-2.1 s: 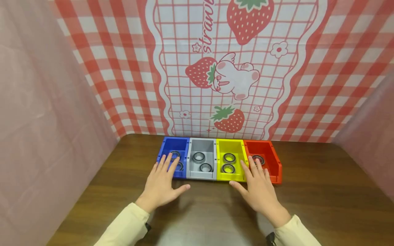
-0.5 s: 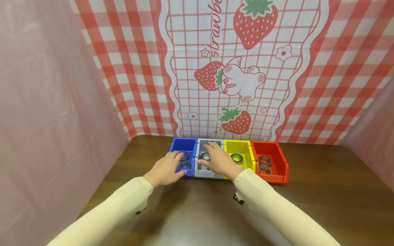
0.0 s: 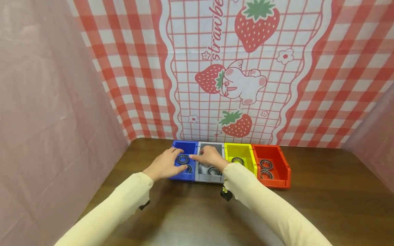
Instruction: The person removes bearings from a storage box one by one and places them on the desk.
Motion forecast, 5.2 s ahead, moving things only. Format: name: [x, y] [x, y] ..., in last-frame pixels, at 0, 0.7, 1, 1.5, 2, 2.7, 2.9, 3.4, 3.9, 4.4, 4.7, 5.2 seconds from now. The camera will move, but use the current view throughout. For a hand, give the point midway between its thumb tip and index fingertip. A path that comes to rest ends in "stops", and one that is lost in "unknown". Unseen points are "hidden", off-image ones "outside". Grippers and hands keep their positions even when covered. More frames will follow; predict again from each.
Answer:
black and silver ball bearing: [187, 169] [187, 169] [187, 169] [187, 169] [187, 169] hidden hidden hidden hidden [186, 163] [183, 165] [173, 178]
left hand: [189, 159] [194, 155] [195, 158] [194, 162] [195, 165] [194, 168] [193, 168] [193, 169] [195, 161] [194, 160] [191, 164] [183, 179]

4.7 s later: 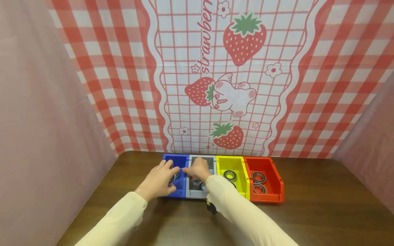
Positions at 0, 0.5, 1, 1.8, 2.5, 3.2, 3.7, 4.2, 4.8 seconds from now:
black and silver ball bearing: [172, 179] [162, 195] [155, 206] [152, 209] [150, 212] stops
left hand: [182, 178] [173, 194] [164, 209] [164, 211] [179, 180] [185, 171] stops

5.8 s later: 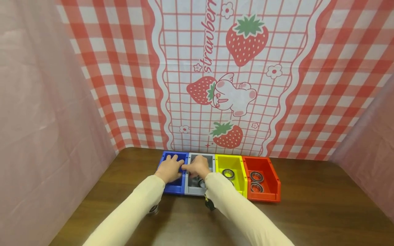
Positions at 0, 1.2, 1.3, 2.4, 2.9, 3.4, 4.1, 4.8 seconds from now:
black and silver ball bearing: hidden [165, 186] [161, 192] [144, 224] [144, 226] [147, 230] hidden hidden
left hand: [186, 167] [175, 188] [172, 194] [157, 225] [155, 226] [157, 228] [193, 185] [210, 171]
right hand: [189, 169] [189, 168] [189, 168] [189, 169] [188, 169] [191, 165] [219, 160] [220, 167]

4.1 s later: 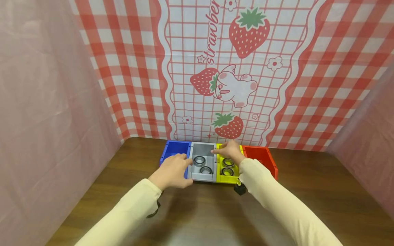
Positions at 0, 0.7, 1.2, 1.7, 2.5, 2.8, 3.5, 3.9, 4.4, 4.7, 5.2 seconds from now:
black and silver ball bearing: [206, 170] [206, 170] hidden hidden hidden hidden [206, 167] [198, 176] [187, 186] [184, 189] [177, 190]
left hand: [195, 172] [212, 160] [214, 165] [213, 169] [212, 168] [213, 168] [214, 164] [208, 177] [195, 186] [192, 190] [184, 193]
right hand: [220, 149] [221, 157] stops

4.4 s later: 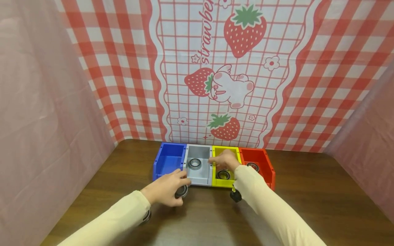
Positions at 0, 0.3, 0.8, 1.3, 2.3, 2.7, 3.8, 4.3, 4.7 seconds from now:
black and silver ball bearing: [181, 191] [178, 194] [171, 195] stops
left hand: [190, 191] [187, 195] [178, 198] [176, 200] [205, 161] [210, 157] [208, 165] [208, 162] [211, 161]

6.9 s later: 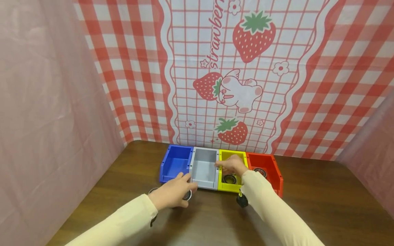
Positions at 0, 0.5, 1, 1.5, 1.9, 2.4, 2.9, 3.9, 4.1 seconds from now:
black and silver ball bearing: [187, 194] [172, 212] [170, 218] [170, 217] [170, 217] [169, 223] [169, 223] hidden hidden
left hand: [194, 198] [179, 216] [178, 221] [178, 221] [178, 220] [187, 209] [223, 185] [225, 161] [225, 161]
right hand: [222, 165] [223, 166] [222, 165] [223, 165] [230, 158] [250, 167] [250, 169] stops

